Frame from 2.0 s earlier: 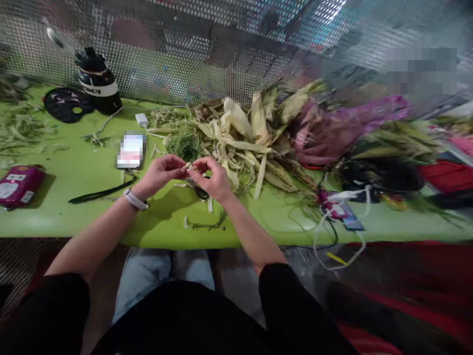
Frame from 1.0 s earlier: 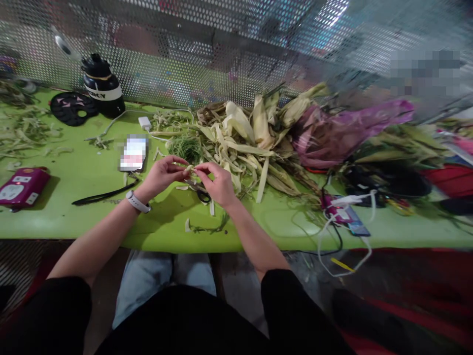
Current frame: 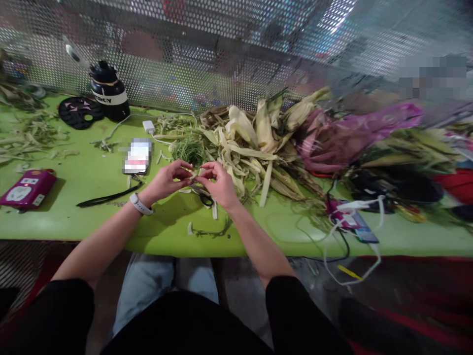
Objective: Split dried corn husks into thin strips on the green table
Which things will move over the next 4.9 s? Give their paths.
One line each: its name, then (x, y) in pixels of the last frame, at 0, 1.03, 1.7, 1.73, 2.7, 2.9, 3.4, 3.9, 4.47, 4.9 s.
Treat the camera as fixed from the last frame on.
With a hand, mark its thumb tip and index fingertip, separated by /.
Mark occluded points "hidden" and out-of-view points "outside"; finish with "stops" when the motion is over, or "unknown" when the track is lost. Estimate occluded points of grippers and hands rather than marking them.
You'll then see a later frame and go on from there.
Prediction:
small bundle of pale corn husk strips: (194, 175) (197, 186) (200, 187) (200, 187) (198, 181) (198, 180) (197, 180) (196, 176) (191, 182) (194, 173)
left hand: (195, 185)/(192, 172) (193, 187)/(194, 177) (198, 184)/(203, 180) (198, 185)/(203, 182) (197, 181)/(199, 167) (197, 182)/(195, 173) (199, 185)/(198, 174) (197, 178)/(196, 167) (194, 181)/(192, 173) (189, 171)/(195, 158)
right hand: (195, 177)/(202, 169) (194, 177)/(201, 179) (199, 170)/(203, 176) (199, 170)/(203, 176) (202, 169)/(205, 179) (203, 169)/(207, 179) (204, 168)/(208, 179) (215, 162)/(214, 174) (203, 172)/(207, 182) (194, 181)/(203, 184)

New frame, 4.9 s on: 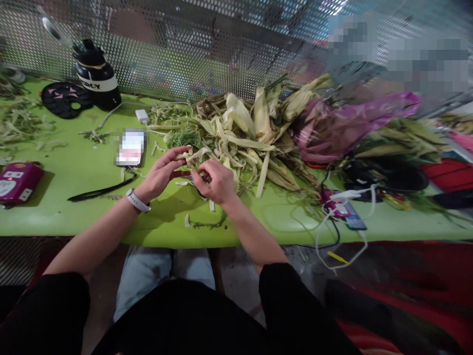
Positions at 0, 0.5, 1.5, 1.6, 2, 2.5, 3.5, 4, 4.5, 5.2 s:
small bundle of pale corn husk strips: (190, 165) (191, 167) (191, 163) (191, 164) (191, 163) (193, 160) (196, 172) (189, 165) (190, 175) (195, 180)
left hand: (185, 162)/(190, 149) (192, 170)/(196, 155) (191, 170)/(185, 157) (191, 167)/(182, 157) (191, 164)/(189, 162) (192, 166)/(193, 163) (198, 179)/(197, 178) (192, 169)/(190, 165) (195, 183)/(194, 182) (199, 184)/(199, 187)
right hand: (190, 173)/(200, 175) (192, 173)/(192, 175) (193, 180)/(198, 182) (191, 179)/(196, 182) (188, 177)/(187, 179) (185, 176)/(184, 175) (196, 161)/(205, 175) (193, 168)/(198, 178) (200, 166)/(198, 162) (192, 169)/(189, 170)

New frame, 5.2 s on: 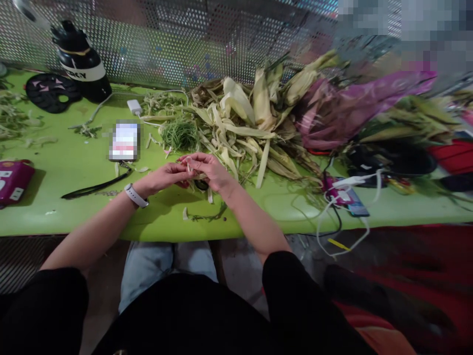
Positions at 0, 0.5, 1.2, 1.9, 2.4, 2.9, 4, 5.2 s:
small bundle of pale corn husk strips: (190, 173) (186, 164) (182, 158) (179, 154) (179, 156) (180, 160) (188, 145) (186, 158)
left hand: (195, 176)/(195, 180) (190, 162)/(193, 170) (184, 155)/(191, 158) (183, 155)/(188, 150) (178, 150)/(184, 152) (186, 157)/(181, 164) (174, 148)/(173, 145) (185, 157)/(184, 168)
right hand: (186, 161)/(184, 162) (199, 145)/(203, 162) (216, 140)/(209, 153) (177, 175)/(183, 181) (191, 154)/(195, 170) (186, 161)/(192, 174) (194, 153)/(191, 152) (180, 167)/(182, 168)

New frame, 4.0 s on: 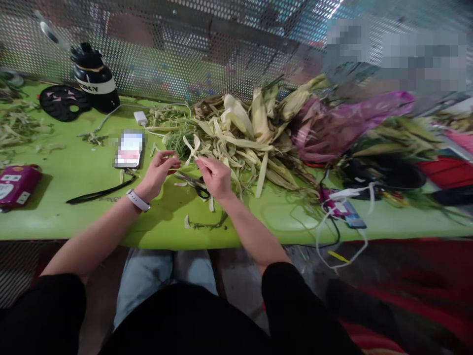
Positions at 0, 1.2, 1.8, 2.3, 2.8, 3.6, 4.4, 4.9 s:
small bundle of pale corn husk strips: (192, 155) (190, 167) (188, 166) (187, 163) (189, 159) (189, 161) (186, 164) (181, 159)
left hand: (179, 157)/(178, 153) (190, 166)/(187, 176) (190, 163)/(187, 177) (188, 162)/(186, 174) (172, 150)/(184, 153) (187, 168)/(187, 149) (184, 162)/(185, 163) (185, 163)/(180, 155)
right hand: (198, 163)/(195, 161) (184, 175)/(185, 176) (190, 167)/(194, 180) (189, 166)/(193, 178) (193, 165)/(192, 173) (190, 168)/(192, 174) (193, 167)/(193, 171) (181, 175)/(184, 178)

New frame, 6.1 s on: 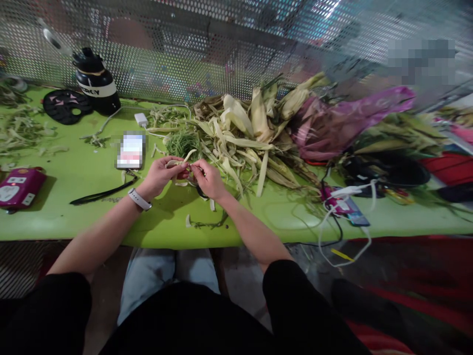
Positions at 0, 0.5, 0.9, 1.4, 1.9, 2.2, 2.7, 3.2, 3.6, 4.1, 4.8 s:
small bundle of pale corn husk strips: (185, 164) (184, 174) (191, 177) (189, 175) (187, 167) (181, 159) (182, 158) (183, 165) (184, 168) (186, 165) (183, 164)
left hand: (189, 167)/(185, 164) (195, 184)/(192, 183) (198, 185)/(195, 186) (195, 177)/(192, 182) (187, 165)/(190, 170) (183, 160)/(182, 158) (184, 161)/(185, 161) (187, 167)/(184, 162) (186, 171)/(186, 164) (186, 170)/(188, 164) (185, 166)/(180, 162)
right hand: (190, 167)/(192, 173) (188, 173)/(187, 165) (191, 165)/(191, 168) (193, 165)/(197, 176) (205, 155)/(205, 168) (196, 163)/(201, 176) (194, 166)/(195, 162) (189, 170)/(188, 170) (188, 169)/(188, 171) (188, 168)/(190, 170) (188, 171)/(186, 166)

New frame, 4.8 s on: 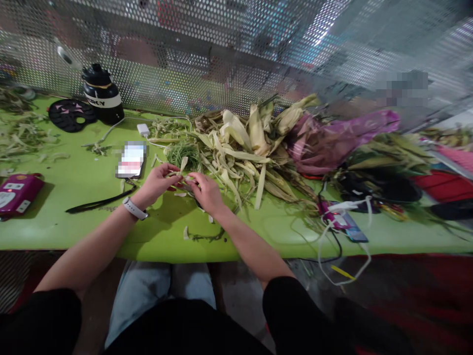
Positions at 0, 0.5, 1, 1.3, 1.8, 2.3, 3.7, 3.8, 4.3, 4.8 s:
small bundle of pale corn husk strips: (183, 175) (187, 178) (183, 174) (184, 178) (183, 182) (185, 184) (188, 175) stops

